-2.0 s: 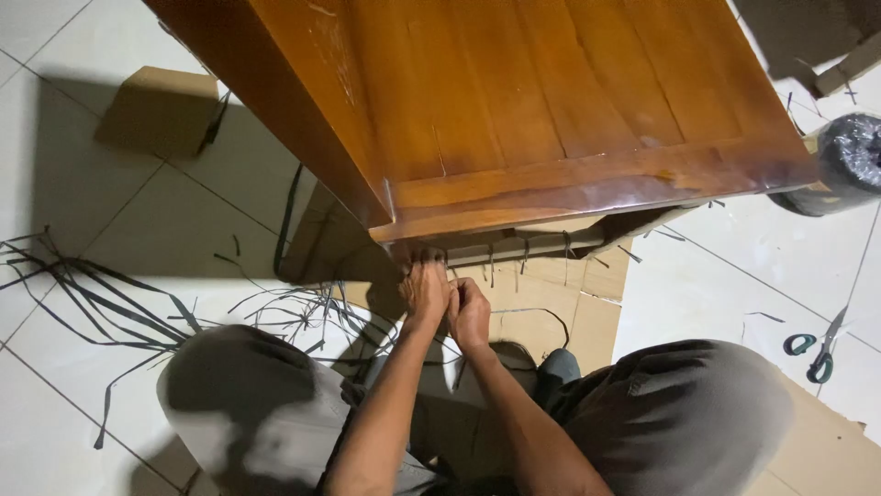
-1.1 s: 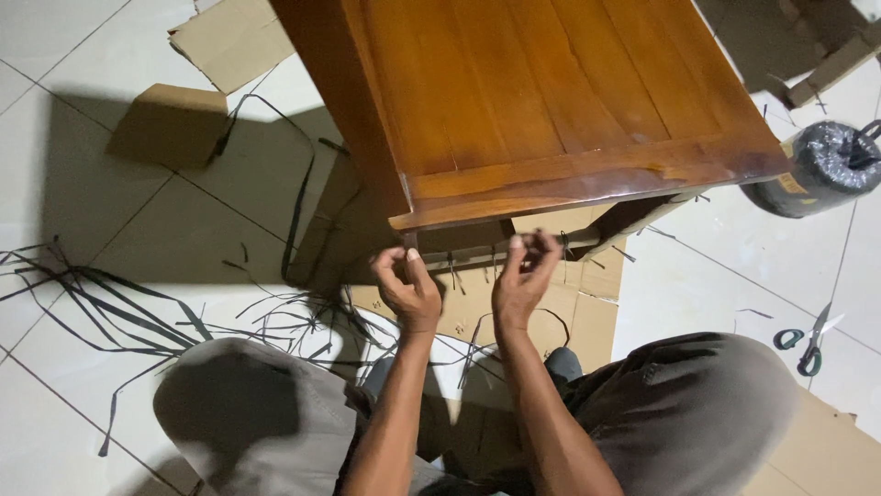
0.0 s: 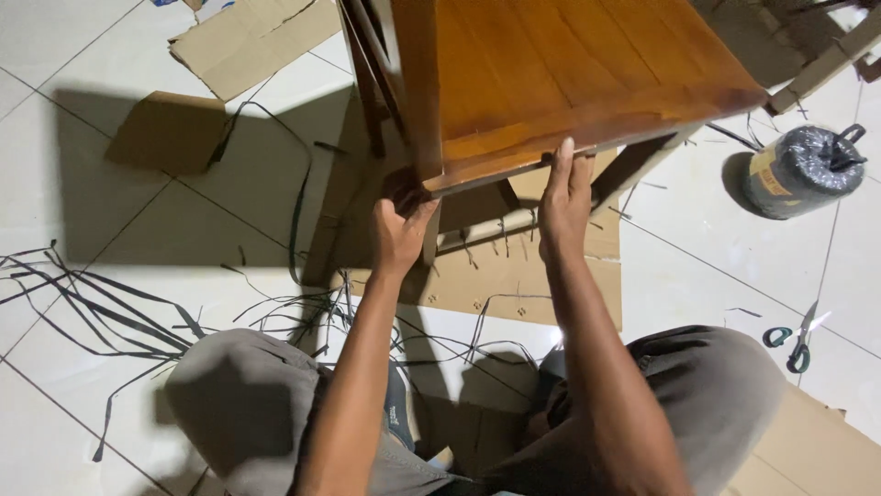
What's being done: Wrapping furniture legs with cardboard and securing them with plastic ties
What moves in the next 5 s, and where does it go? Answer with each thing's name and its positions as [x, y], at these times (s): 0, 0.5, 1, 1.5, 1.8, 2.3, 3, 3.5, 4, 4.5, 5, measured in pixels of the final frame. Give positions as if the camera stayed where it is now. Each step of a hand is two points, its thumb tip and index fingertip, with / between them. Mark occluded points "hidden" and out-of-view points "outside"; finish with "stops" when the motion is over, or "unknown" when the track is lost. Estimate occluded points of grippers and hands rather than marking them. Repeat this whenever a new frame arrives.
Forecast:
wooden chair: [537, 90] [523, 77] [501, 82] [492, 94] [482, 103] stops
corrugated cardboard strip: hidden hidden hidden hidden hidden hidden [666, 441] [666, 441] [651, 462] [750, 426] [678, 348]
dark blue cloth: hidden hidden hidden hidden hidden hidden [648, 457] [643, 451] outside outside hidden
left hand: [432, 204]/[420, 211] [453, 174]/[428, 212] [474, 204]/[458, 237] [495, 236]/[467, 225] [478, 282]/[456, 275] [549, 342]/[545, 335] [602, 396]/[600, 401] [635, 461]/[631, 426] outside [672, 475]/[673, 454] [632, 346]/[614, 365]
right hand: [564, 149]/[573, 136] [562, 100]/[571, 121] [585, 105]/[580, 121] [608, 145]/[591, 149] [533, 254]/[524, 258] [565, 347]/[563, 345] [620, 411]/[613, 407] [695, 476]/[702, 462] [678, 493]/[676, 491] [864, 456]/outside [765, 349]/[733, 345]

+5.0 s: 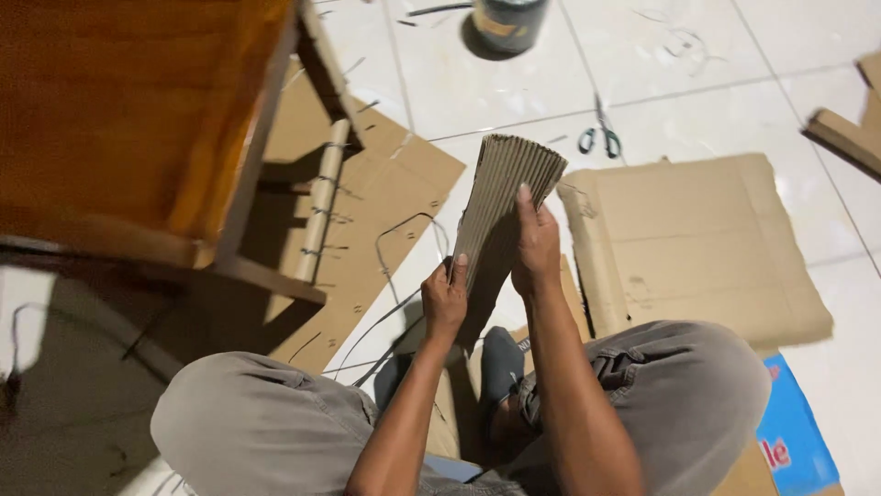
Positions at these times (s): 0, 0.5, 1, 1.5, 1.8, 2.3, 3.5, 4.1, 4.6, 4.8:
corrugated cardboard strip: [498, 227] [388, 256] [316, 263] [292, 300] [264, 303] [257, 291] [257, 275] [261, 270] [252, 274] [263, 272]
left hand: [460, 258]/[464, 281] [375, 278]/[383, 311] [349, 292]/[311, 277] [305, 310]/[302, 297] [274, 318]/[264, 311] [267, 306]/[278, 327] [314, 301]/[310, 302] [302, 269]/[303, 291] [291, 268]/[297, 300] [309, 276]/[270, 283]
right hand: [524, 194]/[507, 206] [396, 225]/[380, 222] [309, 289]/[308, 247] [294, 305]/[281, 258] [275, 308]/[264, 270] [257, 296]/[263, 251] [264, 287]/[261, 252] [375, 291]/[383, 299] [370, 305]/[377, 308] [366, 307]/[376, 308]

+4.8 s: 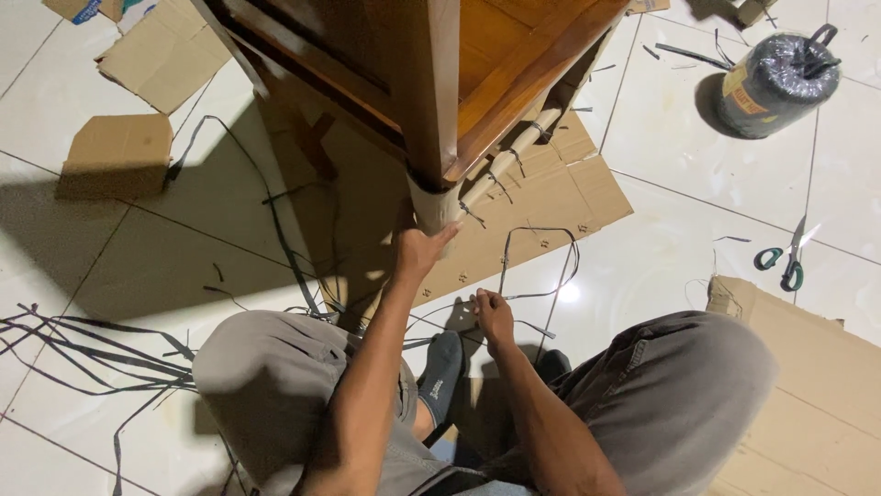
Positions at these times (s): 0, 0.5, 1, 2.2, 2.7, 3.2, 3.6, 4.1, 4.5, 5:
black plastic tie: hidden hidden hidden [332, 325] [366, 294] [386, 297] [422, 298] [447, 294] [457, 291] [452, 279]
left hand: [458, 236]/[416, 223] [451, 251]/[409, 223] [430, 298]/[418, 277] [364, 318]/[354, 306] [354, 272]/[344, 266] [350, 275]/[343, 272] [298, 276]/[310, 265] [359, 258]/[373, 255] [439, 304]/[399, 300] [460, 436]/[450, 439]
right hand: [476, 289]/[478, 295] [476, 292]/[476, 297] [466, 297]/[470, 300] [419, 322]/[428, 321] [426, 293]/[422, 293] [421, 301]/[417, 304] [525, 283]/[534, 296] [514, 276]/[517, 282] [506, 281]/[505, 290] [498, 272]/[496, 284]

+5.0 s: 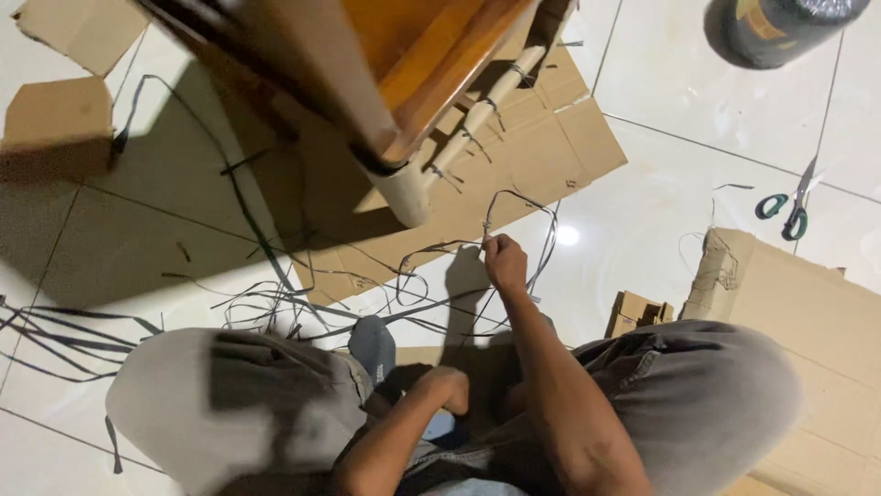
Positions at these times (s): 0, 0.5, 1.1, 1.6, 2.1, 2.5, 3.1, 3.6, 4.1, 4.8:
corrugated cardboard strip: [401, 193] [401, 193] [401, 193] [401, 193] [401, 193] [401, 193] [401, 193] [421, 178] stops
black plastic tie: [440, 247] [514, 160] [555, 189] [581, 191] [526, 227] [489, 197] [451, 220] [511, 169] [468, 167] [437, 191]
left hand: [450, 404]/[440, 407] [462, 419]/[456, 414] [575, 239]/[559, 187] [433, 219]/[441, 233] [466, 210]/[464, 224] [426, 212]/[427, 222] [436, 220]/[435, 229] [437, 201]/[406, 210] [441, 186]/[417, 186] [434, 186]/[422, 174]
right hand: [489, 239]/[488, 252] [581, 135]/[579, 152] [582, 197]/[588, 195] [762, 160]/[780, 171] [496, 193]/[486, 191] [530, 189]/[529, 203] [466, 224]/[464, 225] [525, 177]/[527, 184] [462, 165]/[467, 168] [416, 202]/[427, 172]

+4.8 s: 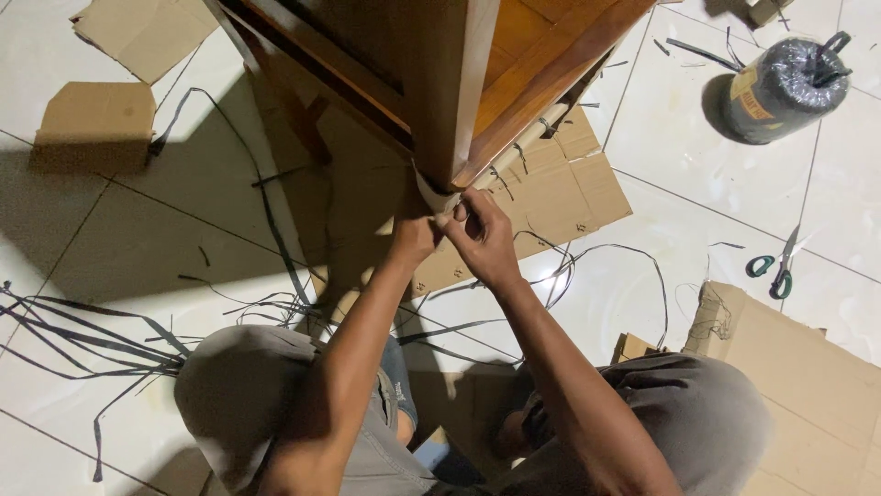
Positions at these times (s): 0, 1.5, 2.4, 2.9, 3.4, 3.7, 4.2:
black plastic tie: [456, 209] [414, 199] [443, 211] [433, 231] [421, 235] [431, 226] [427, 225]
left hand: [445, 207]/[434, 195] [403, 201]/[398, 205] [432, 210]/[428, 210] [433, 222]/[433, 220] [426, 227]/[429, 225] [420, 231]/[424, 229] [423, 240]/[425, 229]
right hand: [436, 218]/[447, 192] [435, 197]/[451, 201] [455, 223]/[450, 210] [442, 251]/[432, 238] [423, 271]/[419, 269] [436, 225]/[438, 222] [429, 219]/[428, 223]

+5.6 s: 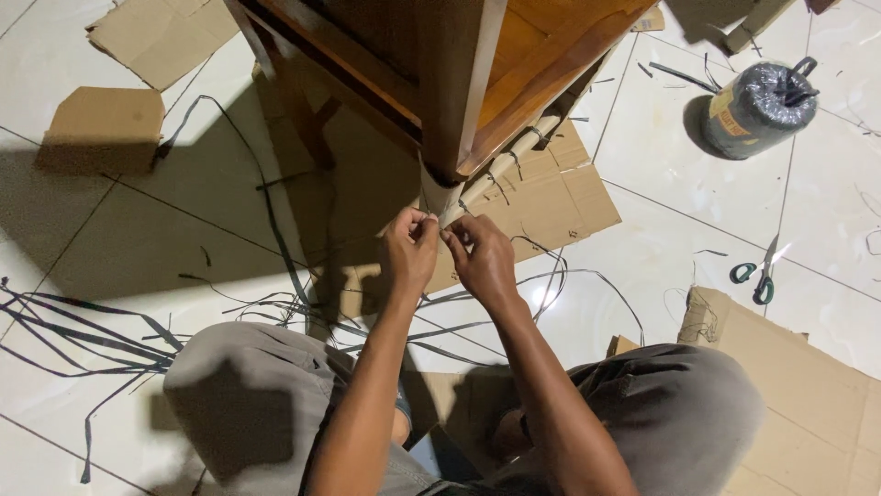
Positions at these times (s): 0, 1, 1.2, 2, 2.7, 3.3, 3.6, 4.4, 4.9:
black plastic tie: [440, 223] [436, 218] [445, 211] [444, 203] [450, 207] [455, 210] [447, 213] stops
left hand: [433, 220]/[434, 228] [437, 226]/[444, 227] [433, 224]/[436, 226] [419, 207]/[418, 227] [441, 208]/[440, 209] [460, 222]/[461, 219] [452, 227]/[456, 225] [443, 223]/[442, 216] [451, 217]/[457, 215]
right hand: [446, 235]/[451, 238] [433, 217]/[441, 214] [445, 210]/[449, 218] [484, 190]/[479, 198] [491, 204]/[487, 206] [462, 225]/[465, 226] [451, 210]/[459, 211] [460, 206]/[460, 221] [452, 218]/[444, 209]

